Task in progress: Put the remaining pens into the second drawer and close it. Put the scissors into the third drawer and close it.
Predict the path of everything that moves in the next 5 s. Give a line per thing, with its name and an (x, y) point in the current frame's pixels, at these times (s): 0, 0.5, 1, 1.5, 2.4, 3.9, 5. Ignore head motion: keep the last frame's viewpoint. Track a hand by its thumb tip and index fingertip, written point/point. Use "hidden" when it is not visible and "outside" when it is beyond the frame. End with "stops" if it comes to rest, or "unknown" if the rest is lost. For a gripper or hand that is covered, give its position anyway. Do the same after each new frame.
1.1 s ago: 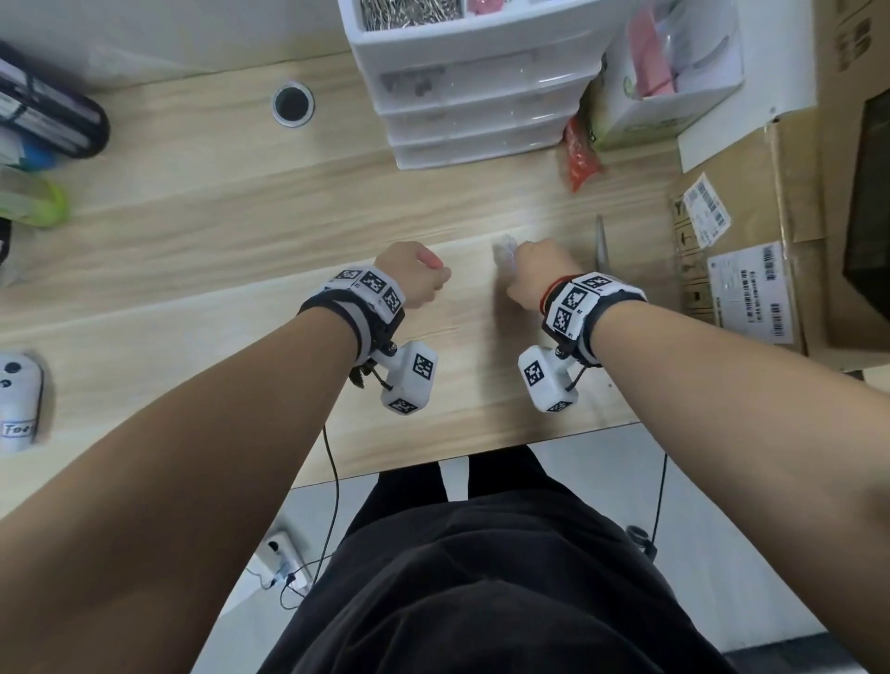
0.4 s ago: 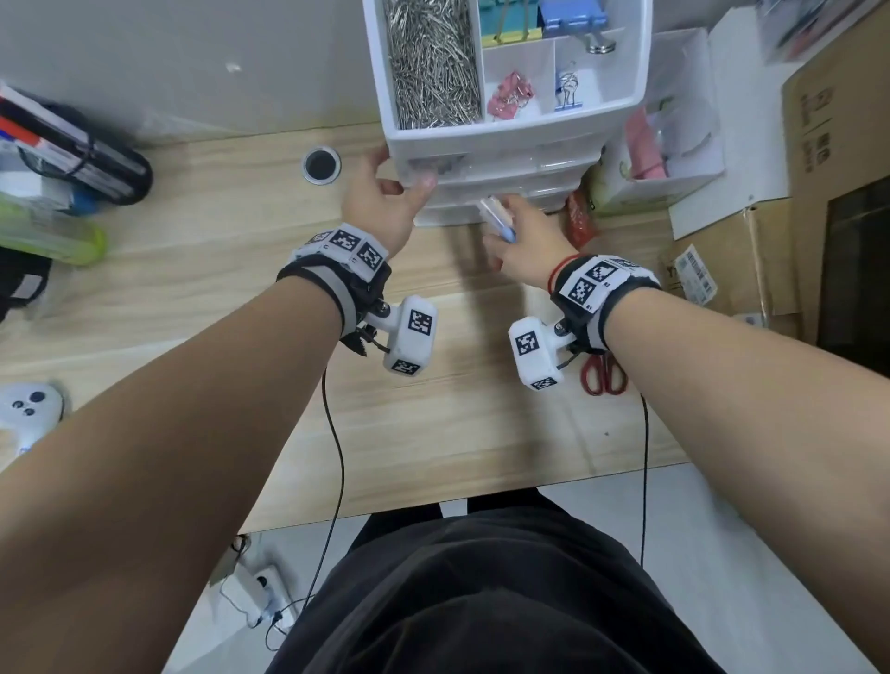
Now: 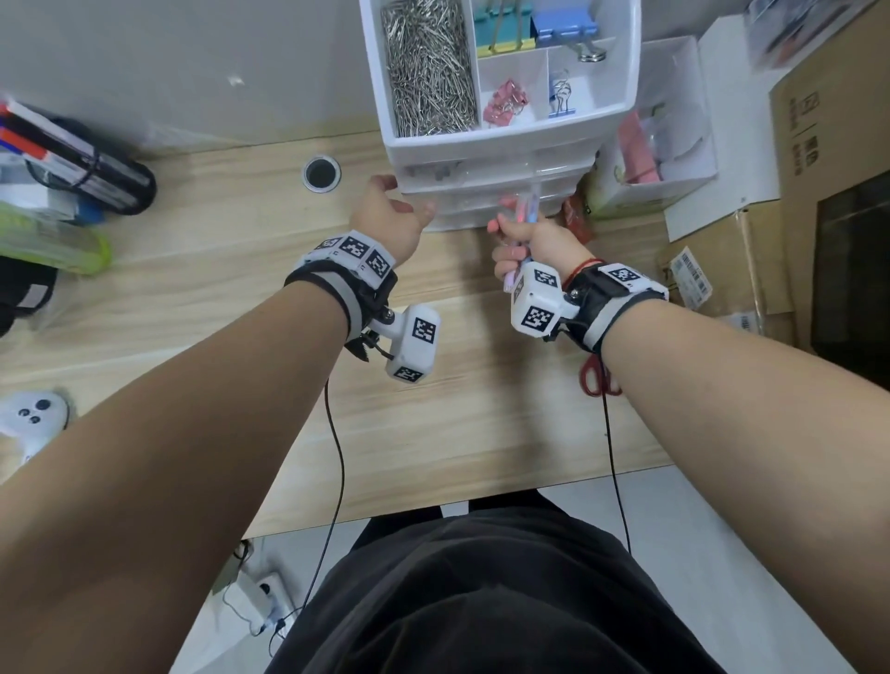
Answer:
bunch of pastel pens: (524, 222) (519, 292) (469, 233) (428, 243) (428, 243) hidden hidden
clear plastic drawer: (494, 192) (498, 223) (493, 242) (496, 238) (491, 235) (495, 198) (495, 198)
red-handled scissors: (598, 367) (598, 367) (598, 367) (598, 367) (598, 367) (604, 316) (373, 290)
left hand: (434, 197)/(397, 187) (423, 239)/(416, 235) (426, 281)/(417, 279) (428, 282)/(416, 279) (430, 279)/(413, 297) (431, 198)/(390, 165) (406, 246)/(396, 276)
right hand: (496, 224)/(500, 209) (488, 284)/(482, 294) (477, 255)/(477, 250) (472, 242)/(473, 228) (507, 285)/(531, 289) (582, 330)/(619, 332) (479, 228)/(477, 231)

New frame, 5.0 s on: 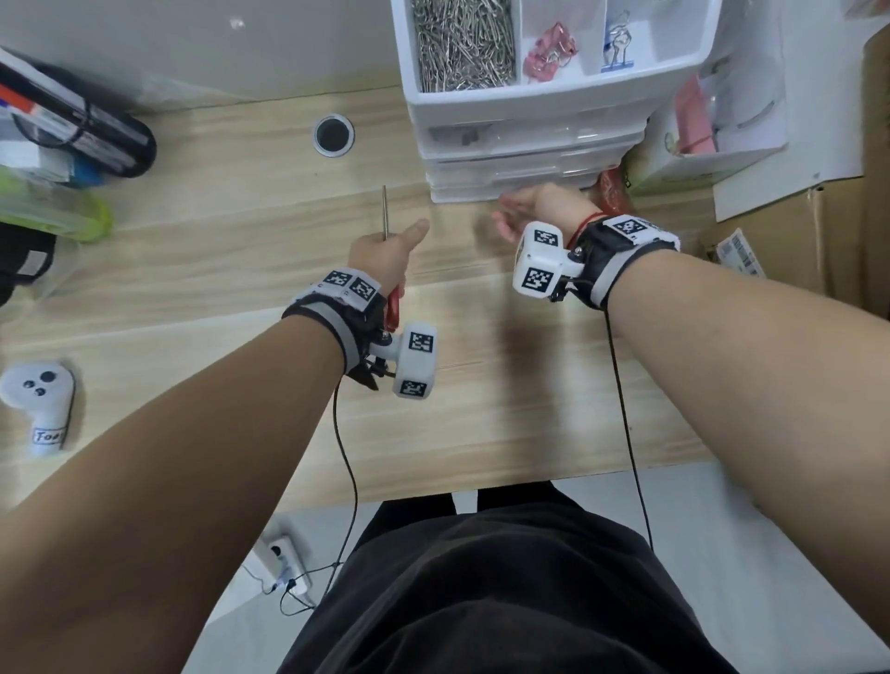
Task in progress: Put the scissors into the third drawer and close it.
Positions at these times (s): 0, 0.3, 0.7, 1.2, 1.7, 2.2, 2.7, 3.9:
red-handled scissors: (389, 271) (413, 236) (414, 251) (438, 253) (439, 248) (474, 246) (535, 219) (532, 194)
clear plastic drawer: (517, 189) (517, 189) (511, 207) (523, 193) (544, 231) (530, 231) (530, 231) (534, 202)
left hand: (425, 220)/(413, 252) (445, 176)/(443, 196) (446, 202)/(441, 204) (462, 164)/(470, 197) (461, 180)/(466, 200) (437, 194)/(482, 223) (454, 264)/(443, 263) (468, 244)/(410, 172)
right hand: (506, 201)/(503, 204) (502, 228)/(506, 222) (504, 221)/(495, 233) (529, 197)/(517, 219) (538, 270)/(532, 286) (492, 263)/(492, 273) (563, 212)/(559, 206) (602, 231)/(611, 201)

